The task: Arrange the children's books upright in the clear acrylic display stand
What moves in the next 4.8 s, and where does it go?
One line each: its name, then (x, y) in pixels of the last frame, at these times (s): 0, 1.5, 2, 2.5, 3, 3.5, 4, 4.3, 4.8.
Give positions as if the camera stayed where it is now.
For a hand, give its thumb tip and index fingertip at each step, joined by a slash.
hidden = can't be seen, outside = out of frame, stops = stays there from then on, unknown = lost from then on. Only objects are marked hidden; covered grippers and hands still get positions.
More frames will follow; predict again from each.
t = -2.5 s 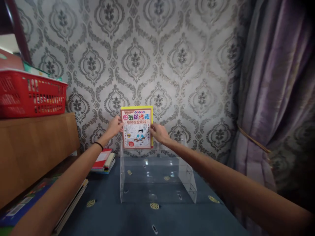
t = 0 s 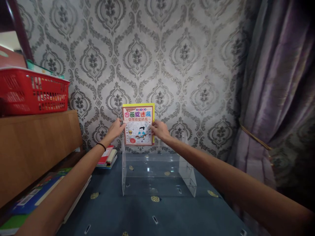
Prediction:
blue storybook with fish cover: (39, 195) (39, 195) (39, 195) (39, 195) (39, 195) (49, 199) (52, 211) outside outside
left hand: (125, 124)/(122, 122) (126, 124)/(123, 129) (125, 125)/(123, 131) (122, 129)/(120, 133) (94, 198)/(94, 195) (62, 212)/(59, 199) (69, 225)/(76, 209) outside outside
right hand: (150, 127)/(150, 127) (150, 125)/(151, 133) (151, 126)/(152, 133) (157, 129)/(157, 135) (147, 218)/(148, 225) (152, 230)/outside (151, 234)/outside (153, 228)/(148, 224) (155, 232)/(152, 222)

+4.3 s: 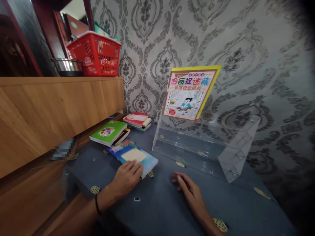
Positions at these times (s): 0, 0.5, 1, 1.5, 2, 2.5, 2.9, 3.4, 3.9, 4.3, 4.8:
blue storybook with fish cover: (133, 157) (156, 192) (155, 190) (152, 188) (152, 189) (152, 188) (155, 187) (152, 186) (156, 184) (153, 180) (161, 164)
left hand: (140, 175)/(144, 168) outside/(185, 213) (145, 172)/(145, 160) (141, 167)/(142, 159) (140, 167)/(142, 159) (153, 185)/(156, 175) (162, 222)/(163, 189) (157, 227)/(159, 193) (159, 213)/(156, 200) (161, 196)/(156, 195) (148, 154)/(142, 164)
right hand: (178, 175)/(172, 173) (178, 178)/(176, 174) (177, 179)/(173, 176) (143, 185)/(140, 172) (159, 183)/(162, 171) (162, 185)/(164, 172) (164, 185)/(165, 172) (164, 202)/(164, 184) (173, 217)/(164, 202) (176, 203)/(172, 194) (179, 175)/(177, 176)

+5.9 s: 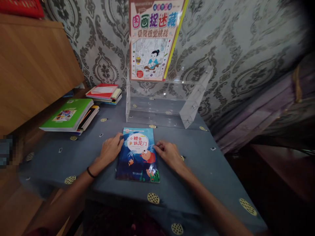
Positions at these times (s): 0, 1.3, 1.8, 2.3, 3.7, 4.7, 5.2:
blue storybook with fish cover: (138, 154) (136, 153) (138, 152) (140, 150) (148, 151) stops
left hand: (122, 139)/(123, 137) (124, 140)/(128, 133) (125, 140)/(128, 134) (143, 178)/(145, 163) (155, 171)/(153, 166) (154, 164)/(149, 168) (158, 164)/(154, 168)
right hand: (153, 146)/(154, 149) (140, 167)/(146, 147) (156, 185)/(159, 161) (156, 180)/(153, 166) unknown

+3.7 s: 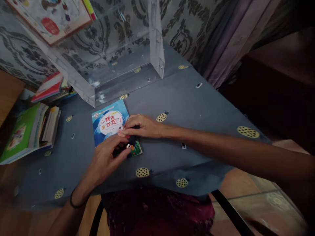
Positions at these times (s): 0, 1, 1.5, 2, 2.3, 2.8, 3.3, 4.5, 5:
left hand: (131, 148)/(130, 143) (124, 142)/(123, 148) (129, 140)/(129, 146) (133, 144)/(132, 149) (133, 144)/(131, 148) (136, 147)/(134, 153) (140, 150)/(137, 153) (135, 162)/(142, 150) (118, 131)/(124, 127)

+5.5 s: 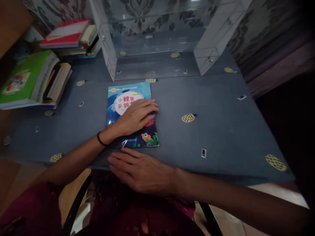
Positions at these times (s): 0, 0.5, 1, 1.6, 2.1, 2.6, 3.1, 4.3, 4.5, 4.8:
left hand: (155, 115)/(160, 113) (152, 110)/(159, 110) (151, 111)/(160, 113) (147, 120)/(161, 121) (161, 117)/(159, 98) (164, 135)/(159, 102) (165, 139)/(166, 99) (157, 107)/(148, 91) (151, 105)/(141, 89) (139, 104)/(126, 90)
right hand: (124, 174)/(115, 166) (127, 177)/(121, 153) (146, 177)/(137, 152) (149, 177)/(140, 156) (145, 171)/(139, 156) (149, 166)/(141, 155) (148, 98)/(141, 92) (149, 88)/(143, 83) stops

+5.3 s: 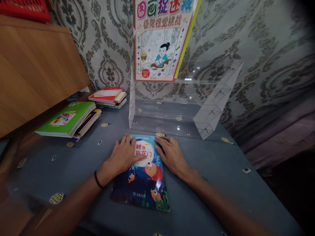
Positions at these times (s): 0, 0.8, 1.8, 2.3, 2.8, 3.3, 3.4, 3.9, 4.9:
left hand: (146, 155)/(136, 139) (142, 156)/(134, 141) (136, 148)/(132, 141) (128, 141)/(134, 139) (128, 141)/(133, 140) (130, 141)/(134, 139) (130, 141)/(134, 139) (130, 141)/(133, 138) (135, 147)/(136, 140)
right hand: (156, 146)/(152, 142) (137, 147)/(131, 135) (149, 148)/(149, 137) (148, 160)/(148, 142) (153, 198)/(150, 158) (160, 218)/(152, 164) (161, 218)/(152, 163) (161, 218)/(152, 164) (163, 219)/(154, 166)

